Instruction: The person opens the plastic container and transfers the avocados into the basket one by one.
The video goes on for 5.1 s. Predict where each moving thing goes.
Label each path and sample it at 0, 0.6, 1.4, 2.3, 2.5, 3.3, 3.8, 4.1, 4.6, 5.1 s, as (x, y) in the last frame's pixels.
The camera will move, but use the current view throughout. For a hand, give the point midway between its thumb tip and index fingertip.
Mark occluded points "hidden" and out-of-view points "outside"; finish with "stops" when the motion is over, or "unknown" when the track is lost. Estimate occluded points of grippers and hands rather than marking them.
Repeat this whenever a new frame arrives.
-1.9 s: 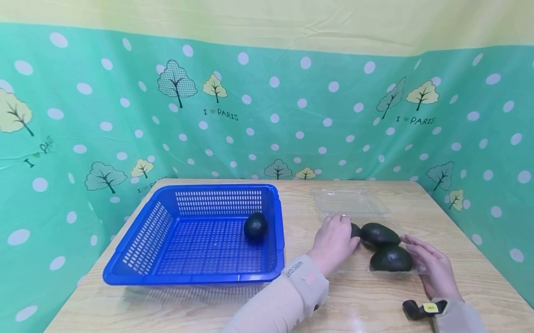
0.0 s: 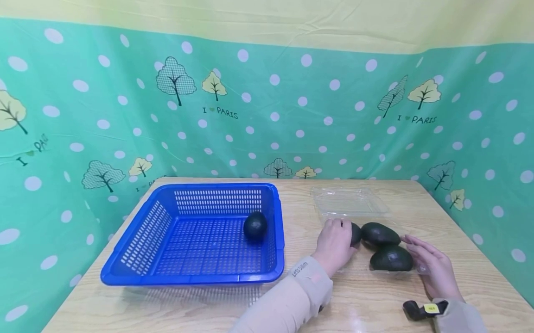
dark green avocado: (355, 233) (355, 234) (356, 234) (360, 230) (359, 230) (367, 229) (371, 224) (370, 219) (369, 213) (364, 207)
left hand: (351, 241) (349, 241) (352, 239) (358, 235) (358, 234) (367, 233) (370, 225) (370, 219) (370, 213) (365, 208)

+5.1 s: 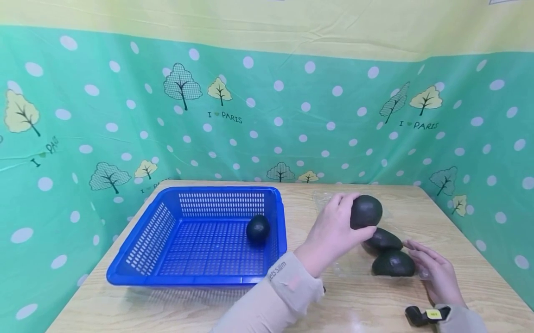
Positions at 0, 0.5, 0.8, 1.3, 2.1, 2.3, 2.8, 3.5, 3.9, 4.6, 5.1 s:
dark green avocado: (365, 212) (357, 202) (346, 195) (327, 190) (301, 184) (294, 183) (281, 181) (264, 183) (259, 185) (251, 189) (247, 195)
left hand: (366, 212) (358, 201) (347, 193) (329, 187) (300, 183) (294, 182) (280, 180) (262, 182) (258, 184) (248, 188) (243, 194)

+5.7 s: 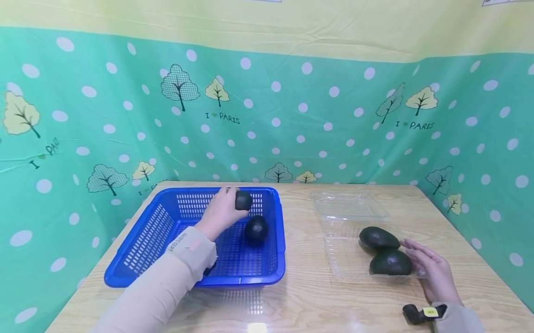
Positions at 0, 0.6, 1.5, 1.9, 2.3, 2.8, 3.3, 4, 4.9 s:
dark green avocado: (243, 201) (240, 205) (240, 215) (240, 216) (239, 217) (239, 218) (240, 217) (236, 223) (236, 223)
left hand: (239, 201) (236, 207) (235, 217) (235, 221) (233, 223) (233, 222) (235, 218) (238, 212) (246, 201)

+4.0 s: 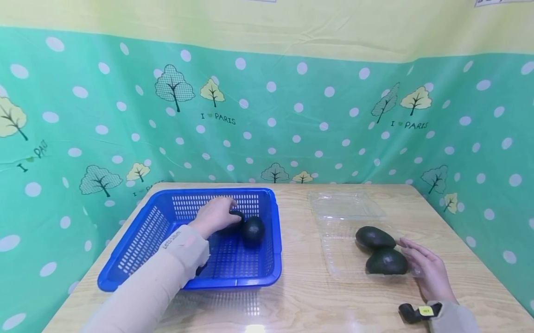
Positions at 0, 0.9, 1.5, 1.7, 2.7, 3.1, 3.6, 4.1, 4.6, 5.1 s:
left hand: (234, 213) (241, 201) (250, 193) (253, 191) (277, 178) (289, 176) (301, 175) (316, 176) (329, 182) (344, 192)

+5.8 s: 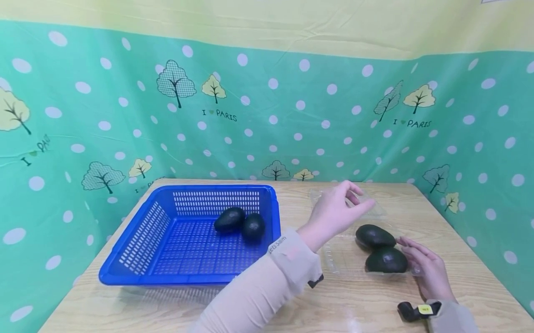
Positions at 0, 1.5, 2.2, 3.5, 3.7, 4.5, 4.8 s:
left hand: (368, 200) (384, 231) (383, 244) (382, 253) (382, 253) (383, 260) (384, 260)

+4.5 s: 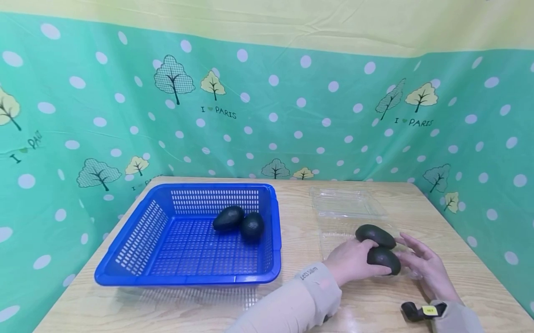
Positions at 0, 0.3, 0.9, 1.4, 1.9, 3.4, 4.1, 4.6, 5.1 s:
dark green avocado: (384, 260) (384, 260) (383, 260) (382, 260) (380, 258) (377, 238) (373, 231) (373, 227) (373, 225)
left hand: (384, 260) (385, 261) (385, 263) (382, 261) (380, 259) (380, 239) (375, 231) (372, 228) (372, 228)

